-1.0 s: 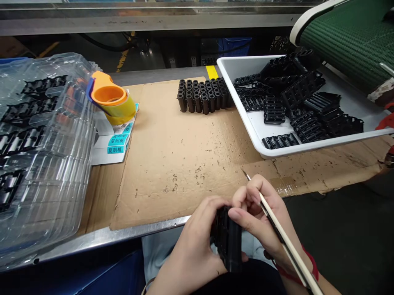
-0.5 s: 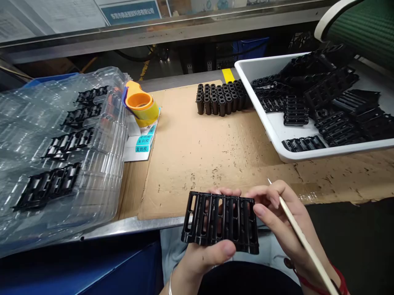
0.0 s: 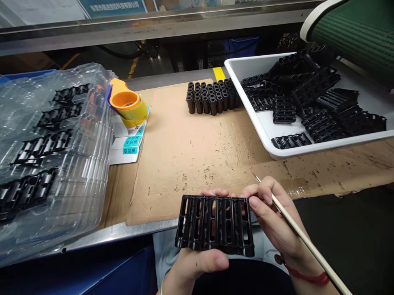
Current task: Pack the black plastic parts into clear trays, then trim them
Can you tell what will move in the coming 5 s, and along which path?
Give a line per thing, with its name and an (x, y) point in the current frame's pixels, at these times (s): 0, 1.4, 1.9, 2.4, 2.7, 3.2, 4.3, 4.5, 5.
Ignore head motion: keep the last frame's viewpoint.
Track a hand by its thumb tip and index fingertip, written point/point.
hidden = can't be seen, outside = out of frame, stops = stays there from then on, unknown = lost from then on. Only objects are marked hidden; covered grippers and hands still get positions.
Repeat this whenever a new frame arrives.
white utility knife: (299, 232) (316, 235) (318, 237) (325, 251) (328, 251) (324, 231) (287, 211) (283, 211) (286, 214)
black plastic slotted part: (215, 225) hidden hidden (228, 244) (231, 245) hidden (218, 222) (221, 224) (223, 229)
right hand: (250, 197)/(264, 204) (262, 228)/(262, 237) (268, 224)/(266, 233) (263, 226)/(264, 239) (267, 228)/(266, 241) (277, 206)/(275, 206) (260, 195)/(260, 220) (255, 198)/(255, 224) (256, 203)/(256, 228)

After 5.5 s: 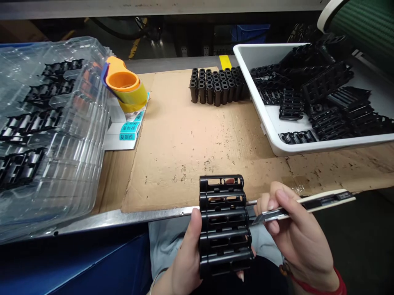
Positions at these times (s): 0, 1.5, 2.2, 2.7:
white utility knife: (303, 206) (298, 204) (327, 219) (292, 255)
black plastic slotted part: (224, 225) (216, 215) (206, 215) (220, 227)
left hand: (193, 205)/(237, 194) (194, 194)/(233, 185) (216, 246)/(199, 179) (238, 245)/(228, 199)
right hand: (275, 187)/(274, 214) (274, 184)/(273, 211) (295, 190)/(285, 198) (250, 234)/(249, 245)

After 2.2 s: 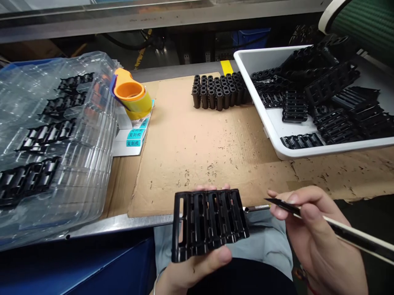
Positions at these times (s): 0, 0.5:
white utility knife: (332, 228) (295, 266)
black plastic slotted part: (208, 222) (222, 233)
left hand: (217, 253)/(200, 186) (241, 251)/(230, 205)
right hand: (298, 196)/(288, 204) (252, 242)/(250, 254)

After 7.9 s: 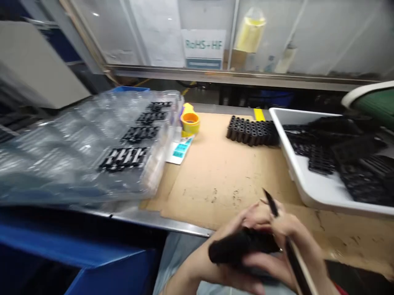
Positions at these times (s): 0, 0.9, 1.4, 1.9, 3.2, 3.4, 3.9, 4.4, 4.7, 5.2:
white utility knife: (288, 246) (337, 270) (323, 266) (333, 263) (340, 266) (341, 266) (343, 266) (356, 278) (357, 275) (343, 259)
black plastic slotted part: (243, 246) (228, 226) (243, 224) (245, 237) (245, 252) (245, 252) (245, 252) (246, 255) (246, 257) (254, 261)
left hand: outside/(266, 213) (229, 228)/(244, 214) (229, 206)/(248, 199) (245, 214)/(255, 223) (246, 219)/(259, 235) stops
right hand: (243, 249)/(271, 243) (276, 223)/(294, 230) (273, 233)/(291, 241) (297, 234)/(287, 216) (284, 242)/(288, 251) (287, 237)/(293, 249) (292, 242)/(296, 252) (286, 240)/(293, 249) (287, 239)/(294, 252) (294, 255)/(296, 265)

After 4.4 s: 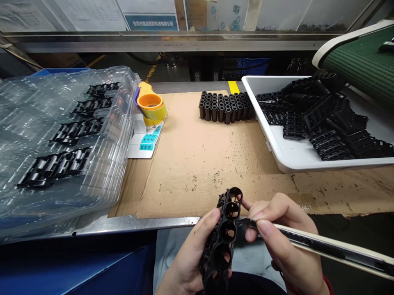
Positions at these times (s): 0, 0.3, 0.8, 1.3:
white utility knife: (320, 245) (321, 242) (309, 230) (294, 206)
black plastic slotted part: (222, 241) (223, 242) (228, 247) hidden
right hand: (257, 220)/(263, 229) (257, 220)/(264, 231) (263, 238)/(266, 245) (257, 197)/(262, 209)

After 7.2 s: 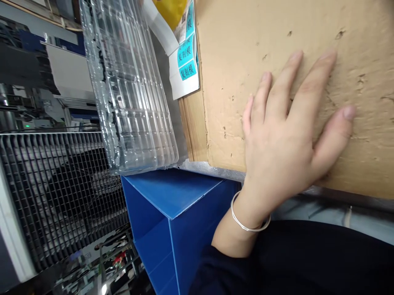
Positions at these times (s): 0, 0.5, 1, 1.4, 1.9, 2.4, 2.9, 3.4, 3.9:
left hand: (340, 103)/(336, 63) (336, 107)/(333, 62) (320, 99)/(305, 56) unknown

